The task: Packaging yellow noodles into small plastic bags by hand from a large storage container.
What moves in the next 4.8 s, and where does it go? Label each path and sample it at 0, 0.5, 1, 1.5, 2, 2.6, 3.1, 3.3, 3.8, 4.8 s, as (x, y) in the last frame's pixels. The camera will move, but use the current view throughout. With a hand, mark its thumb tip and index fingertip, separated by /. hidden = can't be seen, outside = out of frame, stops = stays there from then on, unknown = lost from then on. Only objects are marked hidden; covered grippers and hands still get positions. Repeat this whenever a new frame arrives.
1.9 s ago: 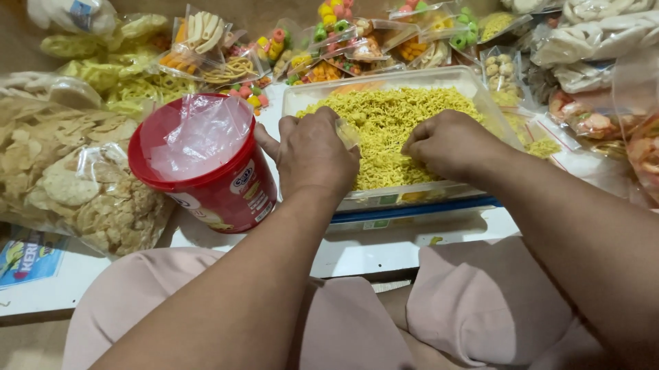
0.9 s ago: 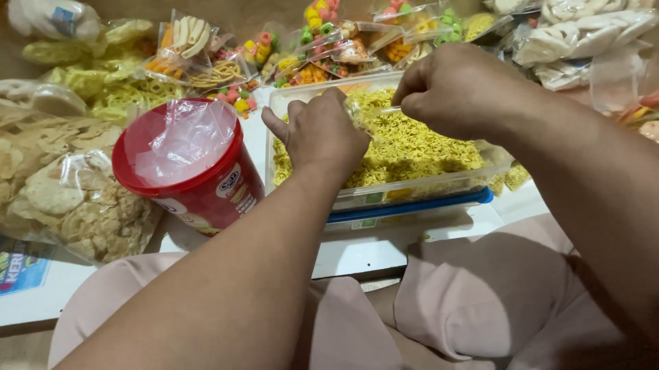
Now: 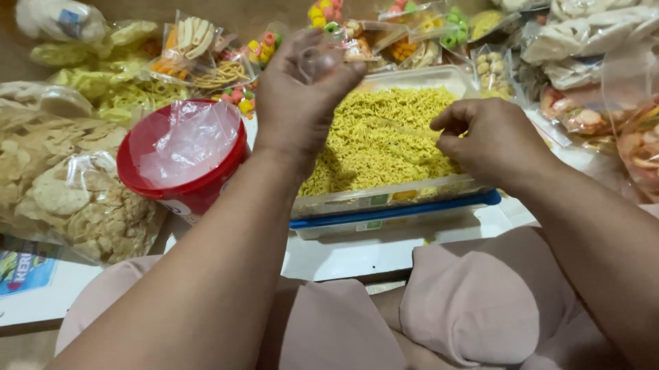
small clear zip bag: (319, 70) (327, 131) (316, 131) (324, 108) (348, 103) (314, 105) (306, 135) (304, 135) (305, 109) (346, 99)
clear plastic spoon: (410, 131) (401, 124) (405, 144) (406, 107) (378, 71) (449, 55) (389, 131) (387, 127) (387, 134) (381, 75)
left hand: (360, 72)/(323, 29) (362, 114)/(342, 91) (343, 109)/(320, 84) (324, 133)/(318, 112) (365, 129)/(340, 97) (337, 122)/(328, 94) (318, 104)/(306, 87) (317, 111)/(303, 91) (318, 133)/(309, 106) (362, 125)/(330, 93)
right hand: (444, 147)/(437, 132) (450, 97)/(444, 84) (430, 117)/(421, 112) (471, 68)/(459, 66) (406, 25)/(390, 32) (490, 35)/outside (428, 110)/(432, 99) (422, 103)/(422, 91) (436, 116)/(437, 102) (416, 35)/(420, 22)

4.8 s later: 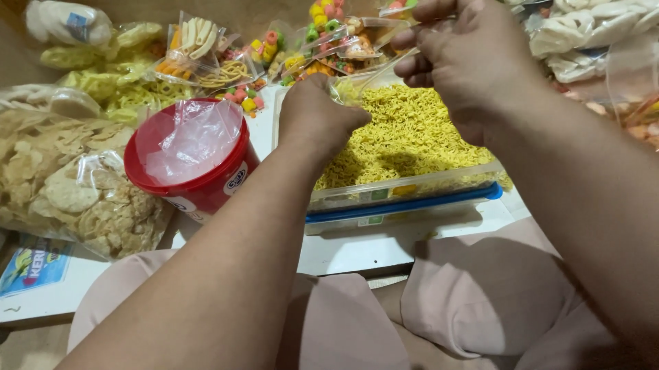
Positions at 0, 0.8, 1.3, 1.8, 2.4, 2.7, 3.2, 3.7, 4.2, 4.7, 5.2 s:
small clear zip bag: (345, 95) (318, 104) (309, 140) (334, 109) (337, 110) (324, 139) (320, 140) (365, 140) (371, 125) (374, 128) (371, 136)
clear plastic spoon: (379, 70) (415, 125) (401, 134) (392, 68) (366, 64) (386, 29) hidden hidden hidden hidden hidden
left hand: (361, 120)/(329, 89) (325, 120)/(319, 94) (319, 121)/(308, 88) (343, 126)/(320, 82) (351, 125)/(338, 90) (335, 107)/(312, 80) (326, 106)/(318, 81) (354, 113)/(375, 60) (349, 111)/(355, 108) (359, 117)/(362, 113) (358, 118)/(355, 111)
right hand: (413, 27)/(417, 15) (448, 92)/(437, 77) (451, 104)/(453, 93) (459, 32)/(461, 16) (410, 34)/(377, 33) outside (400, 152)/(387, 148) (384, 95)/(373, 93) (396, 97)/(395, 93) (387, 106)/(387, 105) (388, 111)/(386, 112)

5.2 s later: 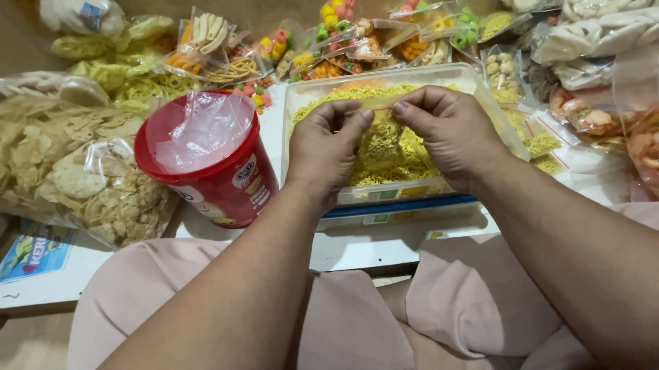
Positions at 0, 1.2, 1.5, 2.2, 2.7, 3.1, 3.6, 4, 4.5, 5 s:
small clear zip bag: (379, 136) (380, 144) (379, 143) (376, 145) (388, 129) (374, 119) (367, 114) (376, 124) (374, 113) (386, 127)
left hand: (367, 117)/(364, 110) (383, 124)/(373, 115) (367, 125)/(369, 122) (368, 123)/(370, 120) (395, 134)/(371, 114) (376, 112)/(356, 108) (368, 120)/(351, 111) (345, 107)/(317, 101) (368, 121)/(350, 113) (376, 109)/(365, 119)
right hand: (398, 112)/(396, 112) (389, 119)/(385, 114) (392, 118)/(389, 112) (386, 123)/(383, 116) (412, 94)/(410, 97) (370, 125)/(387, 133) (380, 123)/(384, 130) (363, 160)/(364, 107) (390, 100)/(408, 86) (402, 100)/(407, 117)

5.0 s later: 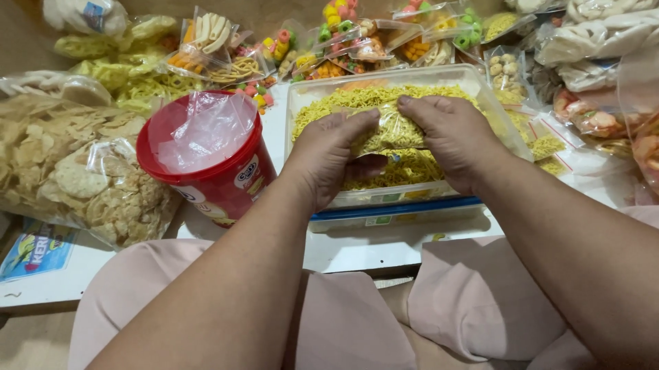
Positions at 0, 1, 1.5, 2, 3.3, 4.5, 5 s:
small clear zip bag: (389, 127) (420, 76) hidden hidden hidden hidden hidden
clear plastic spoon: hidden hidden hidden hidden (445, 116) (404, 99) (390, 94)
small clear zip bag: hidden hidden hidden (231, 112) (324, 108) (335, 114) (361, 112)
left hand: (379, 110)/(368, 120) (380, 119)/(332, 98) (288, 98)/(295, 90) (274, 125)/(224, 102) (341, 117)/(320, 116) (322, 133)/(322, 102) (370, 129)/(347, 102)
right hand: (404, 101)/(410, 118) (463, 65)/(462, 85) (413, 126)/(420, 125) (398, 164)/(393, 151) (470, 80)/(473, 72) (448, 73)/(440, 77) (429, 60)/(417, 65)

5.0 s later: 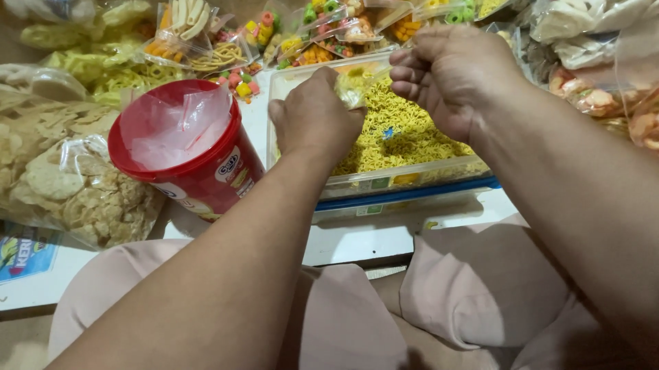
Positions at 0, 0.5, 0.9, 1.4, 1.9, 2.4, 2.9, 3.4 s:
clear plastic spoon: (379, 75) (378, 48) (415, 130) (398, 129) (400, 91) (369, 81) (412, 71) (391, 135)
small clear zip bag: (350, 97) (329, 82) (314, 90) (328, 114) (330, 120) (346, 105) (332, 106) (326, 104)
left hand: (360, 114)/(335, 86) (351, 101)/(326, 81) (338, 103)/(314, 86) (338, 127)/(322, 106) (334, 138)/(322, 108) (363, 123)/(337, 94) (348, 118)/(327, 101) (340, 112)/(318, 91)
right hand: (418, 36)/(406, 42) outside (430, 92)/(432, 73) (430, 99)/(427, 99) (443, 55)/(431, 68) (385, 44)/(390, 28) (460, 11)/(460, 1) (418, 105)/(408, 109)

